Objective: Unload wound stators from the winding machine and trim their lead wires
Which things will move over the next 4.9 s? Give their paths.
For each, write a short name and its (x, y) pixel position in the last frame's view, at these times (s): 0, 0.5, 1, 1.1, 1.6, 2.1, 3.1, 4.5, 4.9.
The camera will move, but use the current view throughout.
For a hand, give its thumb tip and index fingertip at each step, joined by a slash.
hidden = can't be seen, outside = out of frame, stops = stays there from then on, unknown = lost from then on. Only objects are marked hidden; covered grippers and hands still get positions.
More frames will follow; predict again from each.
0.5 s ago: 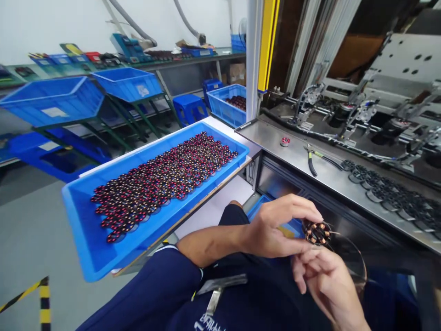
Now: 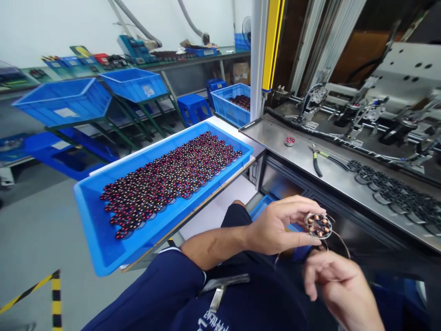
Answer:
copper-wound stator: (318, 225) (320, 240) (314, 239) (315, 240) (312, 235) (311, 241) (313, 243) (324, 259) (328, 254)
left hand: (323, 254)/(329, 217) (322, 274)/(330, 221) (322, 261)/(328, 228) (320, 258)/(328, 227) (322, 261)/(323, 226) (321, 262)/(322, 230) (324, 268)/(326, 235) (332, 304)/(338, 257) (341, 306)/(341, 242)
right hand: (324, 280)/(310, 268) (329, 264)/(334, 294) (314, 259)/(317, 255) (317, 261)/(324, 253) (322, 252)/(326, 253) (326, 247)/(321, 247) (325, 258)/(329, 260) (324, 275)/(330, 269) (337, 267)/(337, 274)

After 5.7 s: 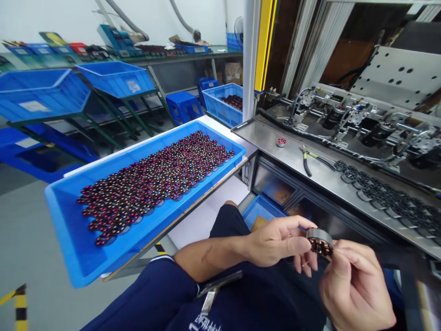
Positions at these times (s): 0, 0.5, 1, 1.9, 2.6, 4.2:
copper-wound stator: (320, 243) (320, 251) (322, 253) (325, 260) (325, 253) (329, 255)
left hand: (307, 246)/(321, 237) (306, 262)/(306, 227) (327, 302)/(321, 248) (318, 267)/(326, 251) (325, 259)/(322, 248) (320, 234)/(320, 230)
right hand: (331, 250)/(333, 251) (333, 259)/(333, 260) (334, 256)/(332, 261) (338, 268)/(334, 266) (337, 267)/(336, 264) unknown

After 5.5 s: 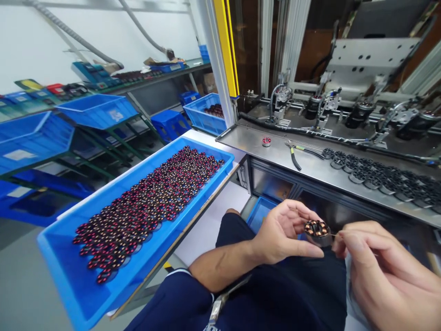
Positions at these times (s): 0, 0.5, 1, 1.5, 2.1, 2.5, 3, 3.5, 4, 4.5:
copper-wound stator: (318, 232) (311, 227) (313, 243) (324, 235) (310, 233) (310, 232) (308, 235) (305, 241) (297, 242) (293, 243)
left hand: (324, 267)/(307, 217) (310, 250)/(305, 214) (309, 253)/(319, 236) (318, 259)/(321, 220) (308, 247)/(322, 227) (321, 251)/(317, 220) (306, 239)/(320, 223) (300, 245)/(320, 228) (300, 249)/(313, 230) (303, 256)/(311, 239)
right hand: (341, 240)/(342, 255) (341, 241)/(319, 233) (327, 239)/(311, 232) (321, 248)/(322, 243) (331, 267)/(338, 249) (322, 248)/(324, 249) (323, 247)/(329, 254) (321, 253)/(322, 247) (317, 243)/(315, 248) (318, 257)/(317, 260)

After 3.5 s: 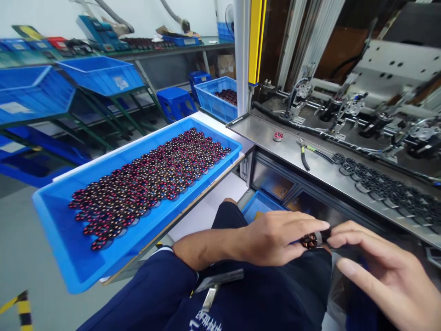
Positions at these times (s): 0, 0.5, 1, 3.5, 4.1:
copper-wound stator: (314, 240) (305, 241) (301, 240) (285, 210) (287, 213)
green-handled wire cutters: (307, 150) (307, 150) (307, 150) (301, 251) (300, 249)
left hand: (307, 244)/(333, 230) (308, 247)/(324, 231) (310, 254)/(320, 239) (295, 227)/(293, 203) (296, 230)/(294, 207)
right hand: (330, 254)/(329, 249) (327, 244)/(324, 248) (326, 258)/(324, 261) (287, 278)/(290, 247) (291, 270)/(292, 242)

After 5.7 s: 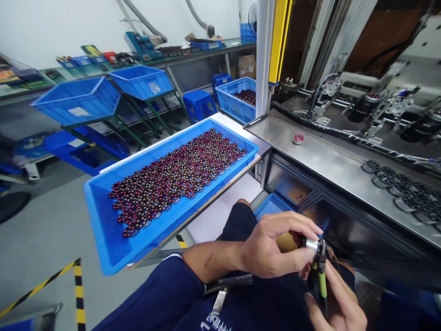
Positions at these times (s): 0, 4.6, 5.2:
green-handled wire cutters: (320, 268) (328, 152) (333, 153)
left hand: (316, 258)/(320, 243) (204, 168)/(203, 153) (319, 135)/(320, 131)
right hand: (312, 287)/(315, 259) (326, 153)/(329, 158) (329, 159)/(336, 156)

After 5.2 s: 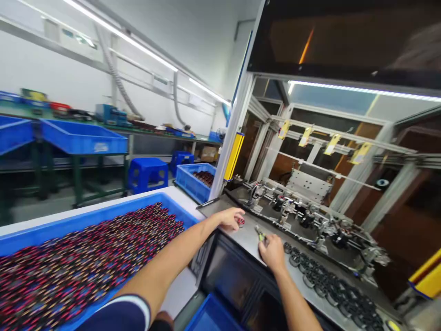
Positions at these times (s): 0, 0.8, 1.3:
red-wound stator: (240, 221) (245, 305) (253, 322)
green-handled wire cutters: (261, 237) (252, 244) (252, 244)
left hand: (251, 223)/(253, 220) (241, 327)/(244, 279) outside/(254, 294)
right hand: (260, 242)/(265, 239) (246, 320)/outside outside

